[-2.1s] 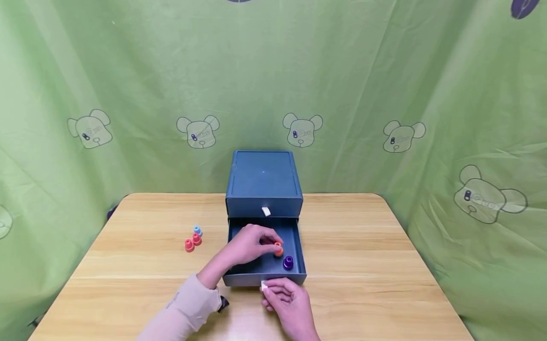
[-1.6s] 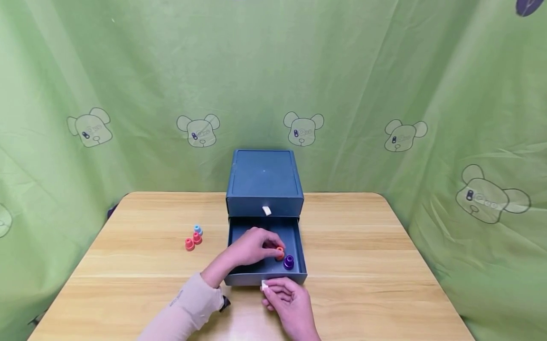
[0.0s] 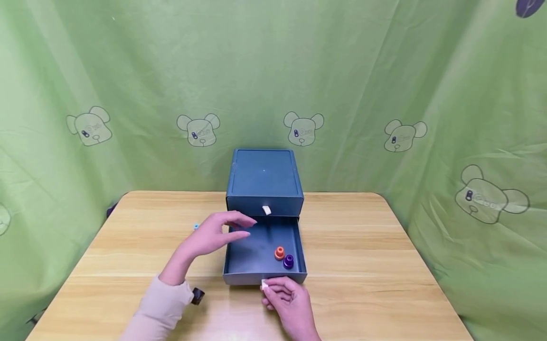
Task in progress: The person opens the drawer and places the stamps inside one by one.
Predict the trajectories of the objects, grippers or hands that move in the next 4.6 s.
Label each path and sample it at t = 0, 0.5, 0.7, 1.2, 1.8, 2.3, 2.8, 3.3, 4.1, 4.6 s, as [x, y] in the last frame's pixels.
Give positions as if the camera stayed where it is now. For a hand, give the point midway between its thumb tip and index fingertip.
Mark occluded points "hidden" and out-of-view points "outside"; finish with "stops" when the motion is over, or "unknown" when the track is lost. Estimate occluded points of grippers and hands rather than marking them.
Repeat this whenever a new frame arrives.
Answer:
light blue stamp: [196, 226] [196, 226] [196, 226] [196, 226] [196, 226] [198, 230] [197, 227] [198, 219] [209, 217] [212, 219]
left hand: [266, 228] [232, 207] [225, 205] [217, 214] [215, 221] [214, 224] [212, 219] [213, 211] [223, 209] [228, 210]

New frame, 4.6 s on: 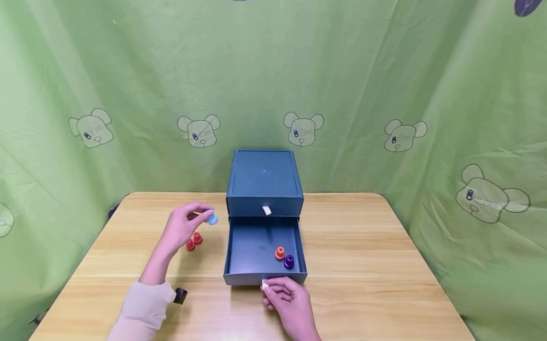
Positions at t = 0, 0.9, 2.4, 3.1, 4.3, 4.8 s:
light blue stamp: [212, 219] [237, 228] [263, 241] [267, 245] stops
left hand: [228, 211] [253, 222] [280, 237] [285, 243] [286, 246] [287, 242]

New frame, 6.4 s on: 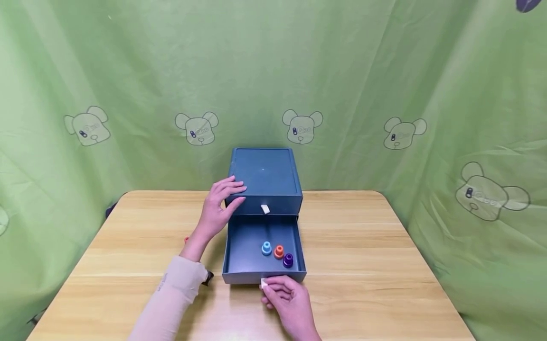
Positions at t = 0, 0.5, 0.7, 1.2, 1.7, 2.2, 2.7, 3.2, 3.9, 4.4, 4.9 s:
orange stamp: [279, 251] [279, 251] [279, 251] [279, 251] [279, 245] [278, 240] [278, 235] [277, 231] [276, 227] [276, 222] [276, 220]
light blue stamp: [267, 248] [267, 248] [267, 248] [266, 247] [267, 242] [266, 236] [266, 232] [265, 228] [265, 223] [265, 220] [265, 219]
middle blue drawer: [264, 256] [264, 256] [264, 255] [264, 254] [265, 251] [265, 248] [264, 245] [263, 242] [263, 238] [262, 234] [262, 231]
right hand: [276, 283] [276, 283] [276, 283] [276, 281] [278, 274] [278, 267] [277, 260] [276, 255] [275, 250] [275, 244] [275, 239]

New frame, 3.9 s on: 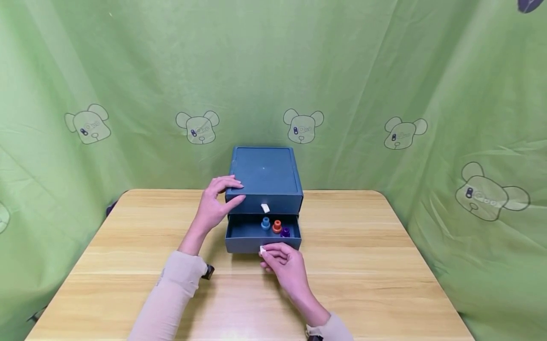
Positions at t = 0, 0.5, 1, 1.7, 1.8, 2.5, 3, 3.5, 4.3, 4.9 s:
middle blue drawer: [263, 237] [263, 234] [263, 230] [263, 228] [262, 228] [262, 225] stops
right hand: [276, 249] [275, 243] [276, 238] [276, 233] [276, 232] [275, 227] [275, 224] [275, 224] [283, 233] [277, 237]

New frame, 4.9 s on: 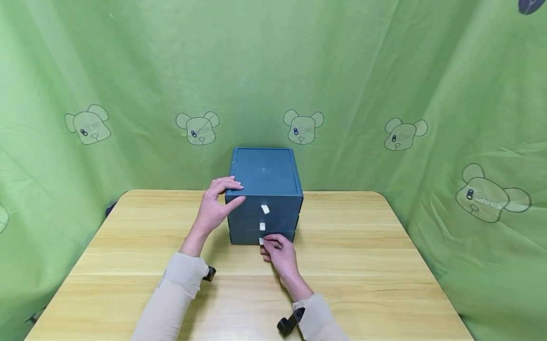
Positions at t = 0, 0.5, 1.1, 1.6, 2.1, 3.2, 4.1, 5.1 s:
bottom blue drawer: [262, 238] [262, 238] [262, 238] [262, 240] [262, 242] [263, 250] [263, 257] [261, 260]
right hand: [277, 238] [277, 240] [277, 241] [277, 242] [277, 246] [278, 260] [278, 274] [276, 285]

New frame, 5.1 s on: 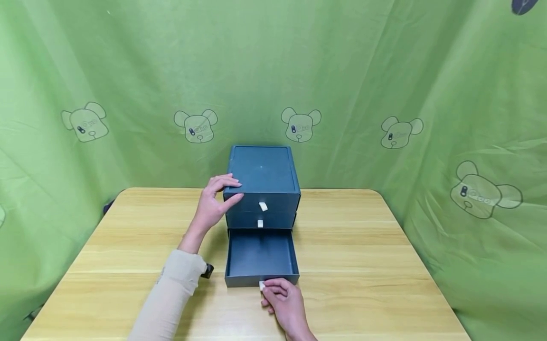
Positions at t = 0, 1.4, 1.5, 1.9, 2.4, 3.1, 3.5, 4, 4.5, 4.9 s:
red stamp: hidden [194, 233] [194, 233] [196, 232] [197, 232] [198, 227] [201, 226] [205, 226] [220, 230] [231, 234]
left hand: [255, 190] [211, 231] [211, 232] [212, 233] [213, 230] [212, 225] [215, 225] [218, 225] [233, 229] [243, 234]

